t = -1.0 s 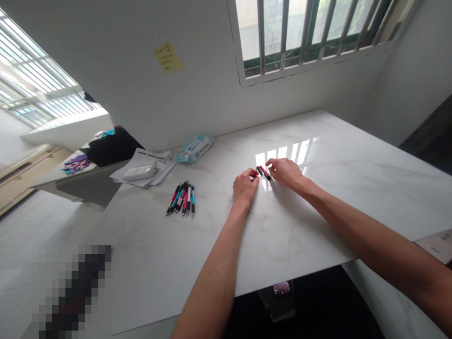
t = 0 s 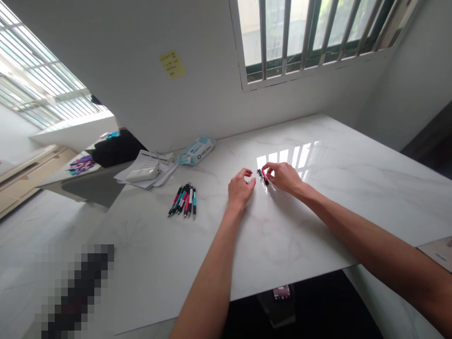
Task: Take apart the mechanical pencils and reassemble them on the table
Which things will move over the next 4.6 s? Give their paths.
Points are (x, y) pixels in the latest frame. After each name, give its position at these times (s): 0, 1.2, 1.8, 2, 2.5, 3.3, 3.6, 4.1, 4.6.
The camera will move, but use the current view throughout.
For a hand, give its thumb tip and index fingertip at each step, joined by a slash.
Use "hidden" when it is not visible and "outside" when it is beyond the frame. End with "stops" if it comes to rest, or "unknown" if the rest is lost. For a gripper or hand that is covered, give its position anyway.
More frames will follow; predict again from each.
teal and black mechanical pencil: (194, 202) hidden hidden hidden (196, 186) (234, 176) (242, 181) (238, 178) (241, 176)
black pencil grip sleeve: hidden hidden hidden hidden hidden (246, 176) (252, 183) (250, 178) (253, 174)
small metal pencil tip: hidden hidden hidden hidden hidden (253, 176) (259, 184) (257, 178) (256, 179)
left hand: (252, 178)/(252, 174) (193, 189)/(192, 186) (196, 189)/(196, 189) (200, 191)/(199, 189) (198, 186)/(199, 185) (221, 172)/(216, 172) (228, 174)/(224, 174) (224, 172)/(221, 175) (229, 174)/(225, 178)
right hand: (269, 174)/(263, 170) (266, 175)/(262, 176) (267, 177)/(262, 176) (267, 176)/(262, 177) (266, 174)/(262, 175) (252, 176)/(257, 188) (254, 171)/(262, 184) (255, 171)/(266, 183) (256, 169)/(267, 182)

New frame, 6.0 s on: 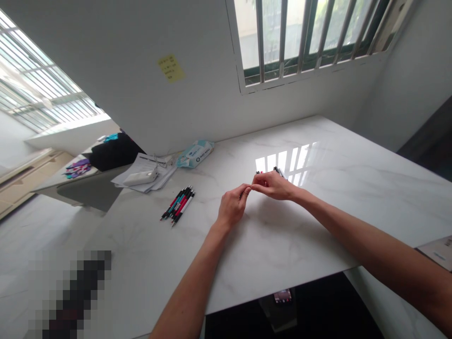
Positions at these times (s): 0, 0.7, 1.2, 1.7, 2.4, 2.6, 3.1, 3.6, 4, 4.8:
black pencil grip sleeve: hidden hidden (249, 190) (244, 182) (247, 178) (248, 178) (250, 179) stops
small metal pencil tip: (251, 185) (250, 186) (253, 179) (293, 158) (289, 162) stops
left hand: (251, 189)/(256, 190) (249, 187)/(250, 190) (251, 184)/(252, 191) (246, 184)/(246, 183) (249, 184)/(252, 183) (255, 188)/(255, 189) (255, 187)/(254, 194) (254, 186)/(252, 193) (252, 189)/(254, 192) (250, 185)/(250, 196)
right hand: (251, 187)/(257, 192) (252, 186)/(252, 187) (254, 180)/(255, 177) (294, 157)/(287, 153) (257, 177)/(269, 179) (247, 183)/(268, 187) (248, 185)/(260, 183) (251, 185)/(248, 177) (252, 188)/(245, 176) (250, 191)/(244, 179)

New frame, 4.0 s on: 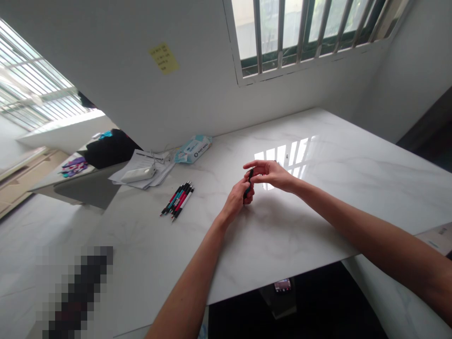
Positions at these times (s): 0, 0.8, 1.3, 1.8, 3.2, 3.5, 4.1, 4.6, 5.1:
black pencil grip sleeve: (251, 174) (248, 175) (248, 174) (248, 168) (290, 158) stops
thin inner pencil tube: hidden hidden hidden (249, 179) (246, 173) (246, 174) (245, 172) (255, 179) (274, 153)
right hand: (250, 181)/(243, 170) (249, 185)/(243, 173) (248, 183)/(242, 171) (249, 176)/(247, 162) (290, 160)/(290, 153) (286, 160)/(283, 153) (280, 155)/(280, 153) (255, 184)/(252, 183) (270, 159)/(268, 159)

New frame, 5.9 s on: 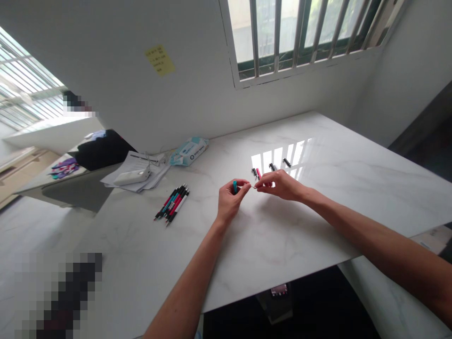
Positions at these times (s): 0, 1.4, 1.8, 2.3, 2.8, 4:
thin inner pencil tube: (260, 186) (294, 168) (293, 168) hidden hidden hidden
left hand: (251, 184)/(249, 185) (245, 183)/(242, 183) (246, 184)/(244, 183) (253, 187)/(245, 185) (257, 189)/(248, 188) (238, 181)/(245, 178)
right hand: (257, 189)/(255, 190) (296, 166)/(295, 167) (295, 166)/(293, 167) (268, 177)/(264, 168) (253, 195)/(249, 189) (286, 162)/(281, 160)

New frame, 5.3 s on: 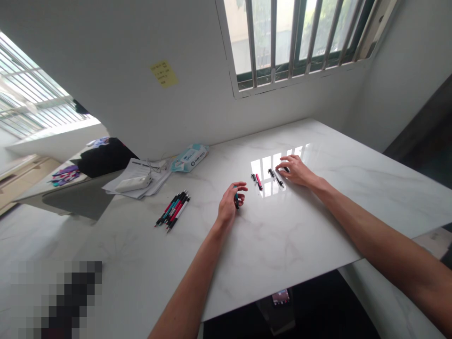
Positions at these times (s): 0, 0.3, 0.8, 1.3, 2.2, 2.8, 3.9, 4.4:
teal and black mechanical pencil: (237, 200) (237, 200) (237, 200) (237, 200) (237, 200) (239, 192) (254, 185) (256, 172)
left hand: (239, 188)/(246, 186) (239, 187)/(246, 186) (239, 188)/(246, 186) (239, 187)/(246, 186) (239, 188)/(246, 185) (241, 185)/(240, 181) (251, 192)/(247, 190) (248, 191)/(244, 190)
right hand: (281, 170)/(277, 169) (284, 167)/(279, 166) (284, 170)/(279, 170) (285, 172)/(283, 174) (286, 172)/(285, 174) (262, 182)/(261, 182) (259, 177)/(256, 176) (265, 171)/(267, 170)

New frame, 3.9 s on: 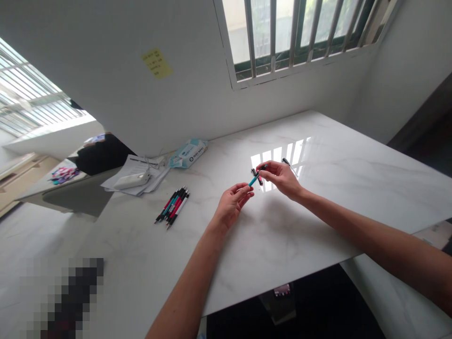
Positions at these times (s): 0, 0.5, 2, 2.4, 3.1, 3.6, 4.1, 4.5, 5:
teal and black mechanical pencil: (254, 180) (255, 167) (291, 165) stops
left hand: (251, 187)/(247, 186) (248, 186)/(243, 185) (250, 187)/(245, 187) (253, 190)/(248, 190) (259, 193)/(256, 195) (257, 193)/(252, 191) (254, 193)/(251, 190) stops
right hand: (258, 172)/(256, 170) (265, 166)/(267, 164) (292, 162)/(291, 163) (288, 160)/(287, 161) (258, 192)/(256, 190) (284, 161)/(282, 160) (288, 166)/(283, 165) stops

